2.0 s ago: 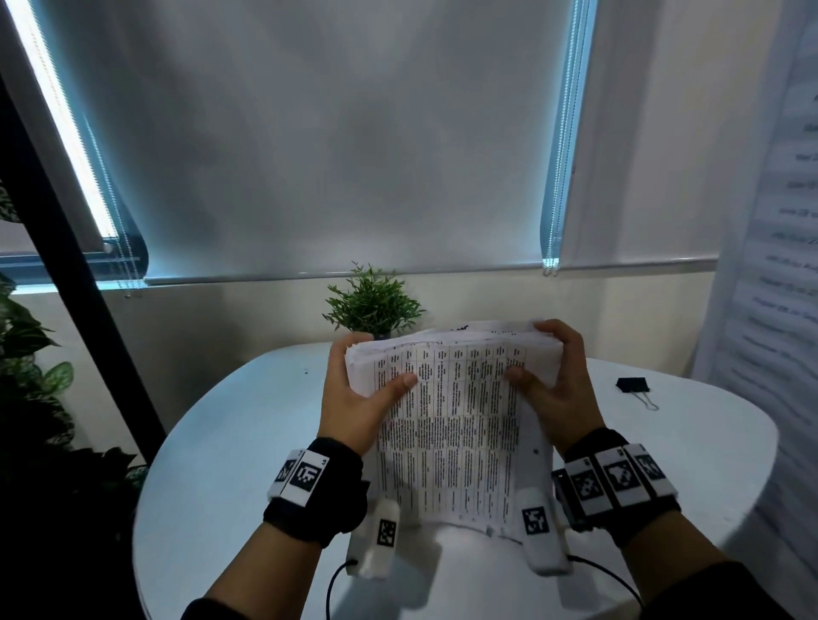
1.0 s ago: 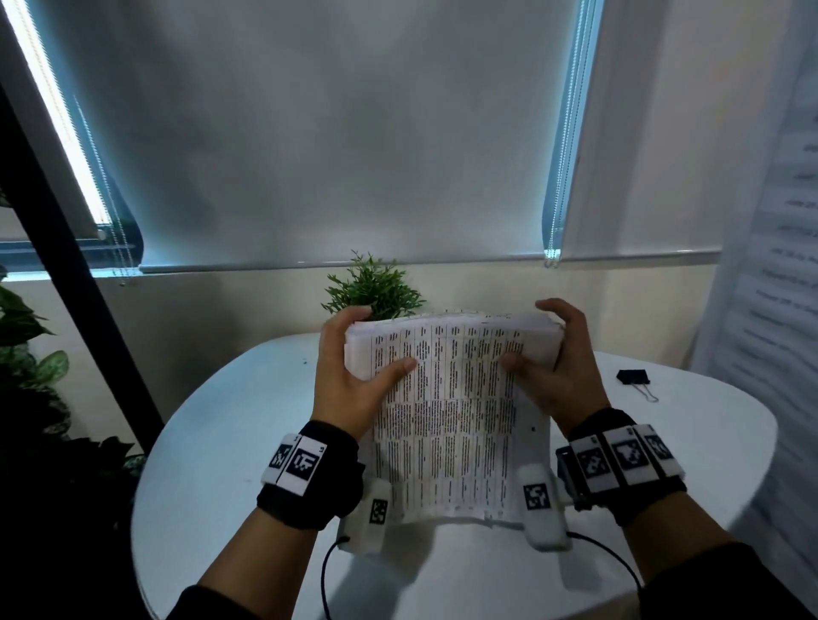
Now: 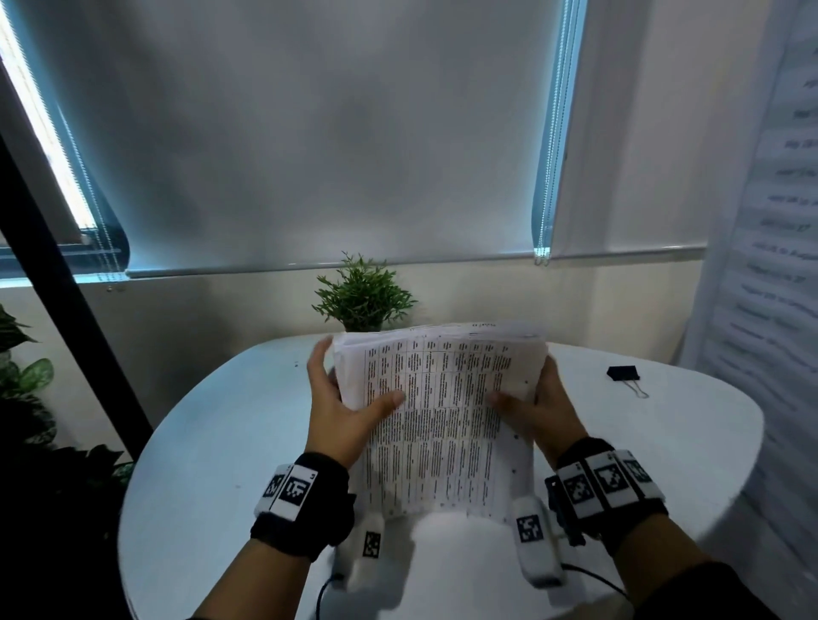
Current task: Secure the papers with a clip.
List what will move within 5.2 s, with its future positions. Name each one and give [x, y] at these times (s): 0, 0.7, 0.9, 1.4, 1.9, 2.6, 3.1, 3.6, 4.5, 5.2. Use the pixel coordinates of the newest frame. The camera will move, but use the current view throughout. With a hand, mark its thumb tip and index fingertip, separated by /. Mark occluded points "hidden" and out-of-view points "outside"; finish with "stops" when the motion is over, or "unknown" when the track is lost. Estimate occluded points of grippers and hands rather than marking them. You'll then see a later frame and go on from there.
stack of printed papers: [438, 422] [442, 418] [441, 424] [437, 418] [440, 435] [440, 440] [433, 437] [435, 430] [440, 445] [438, 453]
left hand: [403, 394]/[342, 335] [413, 418]/[376, 374] [405, 410]/[386, 379] [398, 405]/[371, 370] [402, 418]/[378, 379] [396, 408]/[350, 358] [387, 404]/[371, 373] [387, 395]/[369, 360] [395, 410]/[381, 375] [399, 408]/[382, 381]
right hand: [485, 396]/[512, 346] [494, 404]/[501, 369] [492, 404]/[496, 370] [495, 402]/[501, 362] [492, 403]/[490, 369] [498, 404]/[495, 370] [485, 411]/[482, 379] [491, 405]/[494, 368] [499, 377]/[508, 347] [504, 385]/[504, 358]

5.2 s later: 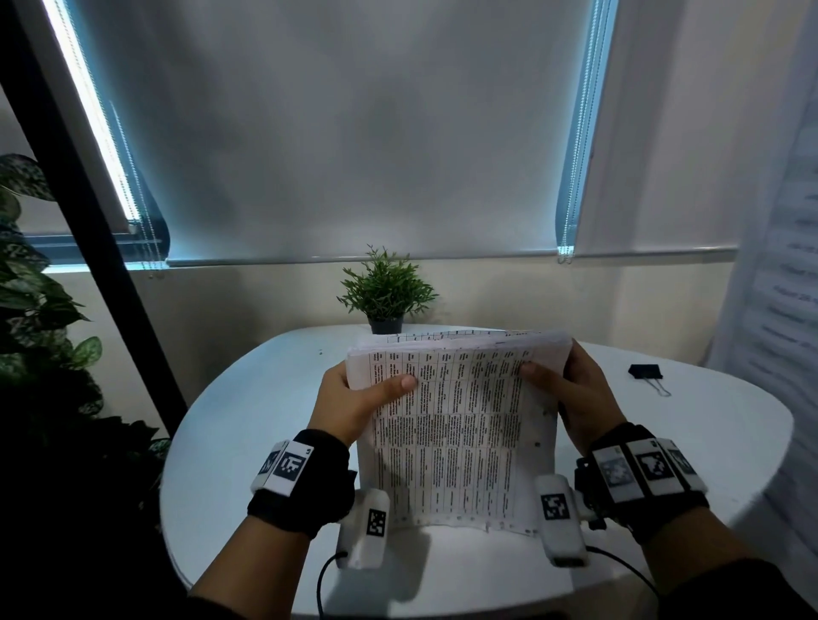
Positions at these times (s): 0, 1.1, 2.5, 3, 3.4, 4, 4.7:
stack of printed papers: [458, 430] [454, 411] [454, 412] [455, 413] [455, 398] [456, 420] [456, 416]
left hand: [422, 384]/[405, 361] [415, 378]/[397, 353] [415, 373]/[402, 350] [413, 374]/[390, 341] [413, 358]/[396, 332] [420, 387]/[399, 362] [411, 384]/[379, 340]
right hand: [523, 368]/[524, 343] [490, 376]/[502, 345] [496, 388]/[498, 352] [505, 369]/[508, 340] [503, 358]/[501, 334] [495, 393]/[496, 364] [501, 382]/[502, 357]

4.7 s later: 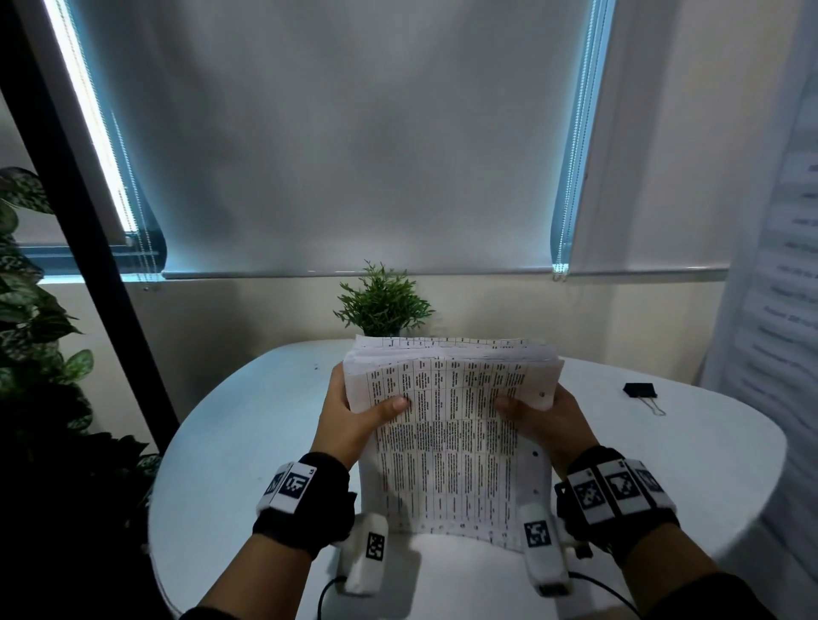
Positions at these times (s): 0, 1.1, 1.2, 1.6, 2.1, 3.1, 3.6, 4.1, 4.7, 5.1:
stack of printed papers: [454, 437] [452, 440] [453, 440] [460, 442] [511, 465] [502, 435] [500, 415] [497, 415] stops
left hand: [409, 404]/[377, 359] [412, 395]/[396, 372] [409, 393]/[403, 377] [410, 387]/[408, 377] [452, 380]/[452, 381] [465, 396]/[453, 373] [460, 371]/[437, 344] [456, 376]/[420, 336] [459, 388]/[439, 363] [464, 369]/[441, 342]
right hand: [499, 403]/[499, 377] [498, 405]/[497, 379] [499, 405]/[497, 380] [504, 396]/[513, 369] [559, 396]/[557, 376] [555, 401]/[549, 372] [547, 371]/[557, 343] [541, 375]/[556, 343] [550, 386]/[551, 359] [546, 377]/[540, 353]

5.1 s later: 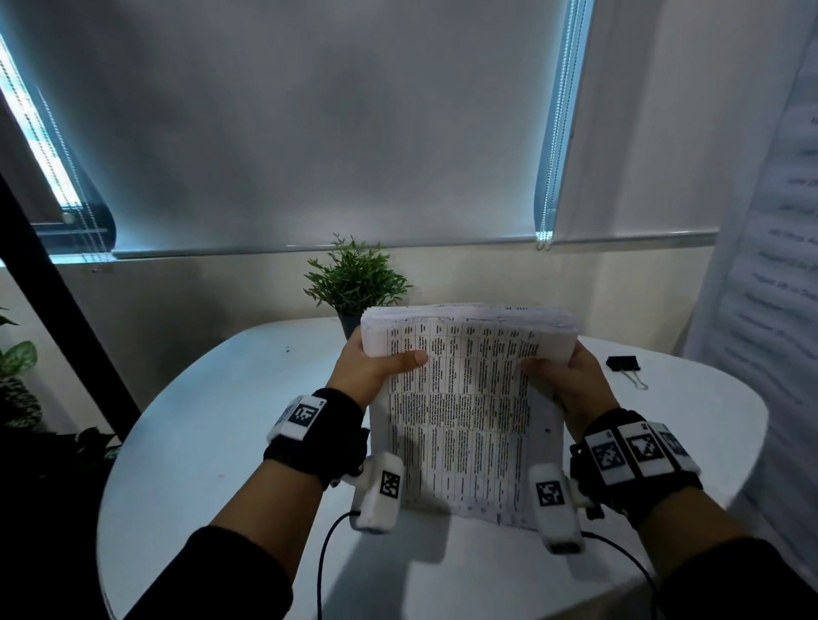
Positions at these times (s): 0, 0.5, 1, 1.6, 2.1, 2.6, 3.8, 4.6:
stack of printed papers: [467, 412] [461, 402] [460, 401] [502, 517] [495, 522] [503, 516] [511, 573] [512, 570]
black binder clip: [624, 364] [624, 364] [624, 364] [624, 364] [624, 364] [624, 364] [443, 436] [464, 429]
left hand: [432, 358]/[410, 326] [427, 356]/[408, 322] [423, 359]/[410, 333] [442, 440]/[431, 410] [457, 471]/[444, 467] [455, 465]/[422, 462] [451, 472]/[429, 458] [447, 474]/[444, 467]
right hand: [522, 363]/[516, 336] [513, 356]/[514, 323] [512, 362]/[510, 332] [552, 452]/[529, 432] [540, 467]/[521, 455] [627, 402]/[634, 379] [425, 468]/[442, 475] [451, 465]/[455, 467]

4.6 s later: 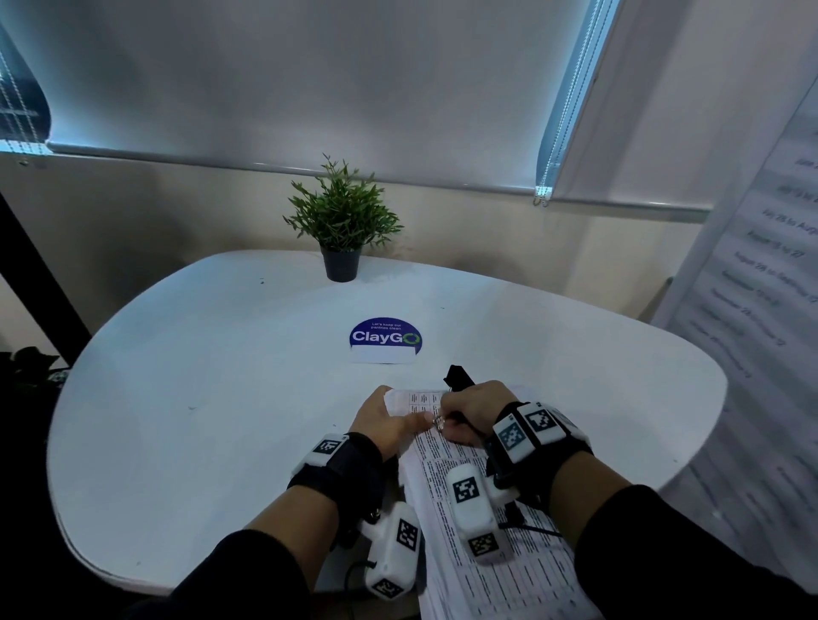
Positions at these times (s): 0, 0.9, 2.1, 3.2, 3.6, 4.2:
stack of printed papers: [492, 511] [492, 509] [493, 499] [478, 496] [482, 495] [489, 472]
black binder clip: [458, 378] [453, 375] [440, 373] [433, 439] [435, 438] [463, 427]
left hand: [436, 420]/[431, 413] [437, 423]/[436, 416] [428, 420]/[413, 406] [429, 411]/[412, 405] [434, 414]/[412, 404] [445, 403]/[418, 395]
right hand: [439, 412]/[443, 414] [434, 409]/[443, 409] [441, 419]/[440, 413] [460, 469]/[455, 450] [443, 439]/[442, 414] [469, 423]/[452, 381]

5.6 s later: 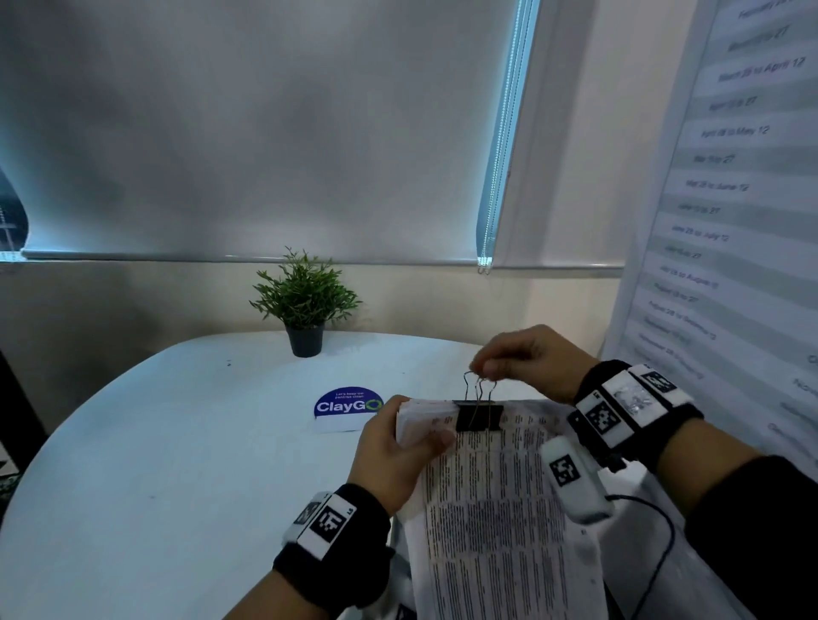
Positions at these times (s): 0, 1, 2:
stack of printed papers: [496, 518] [479, 480] [414, 386]
black binder clip: [479, 414] [464, 366] [394, 349]
left hand: [454, 431]/[432, 419] [433, 376]/[415, 358] [395, 395]/[357, 363]
right hand: [481, 368]/[470, 362] [531, 557]/[509, 500] [447, 382]/[470, 355]

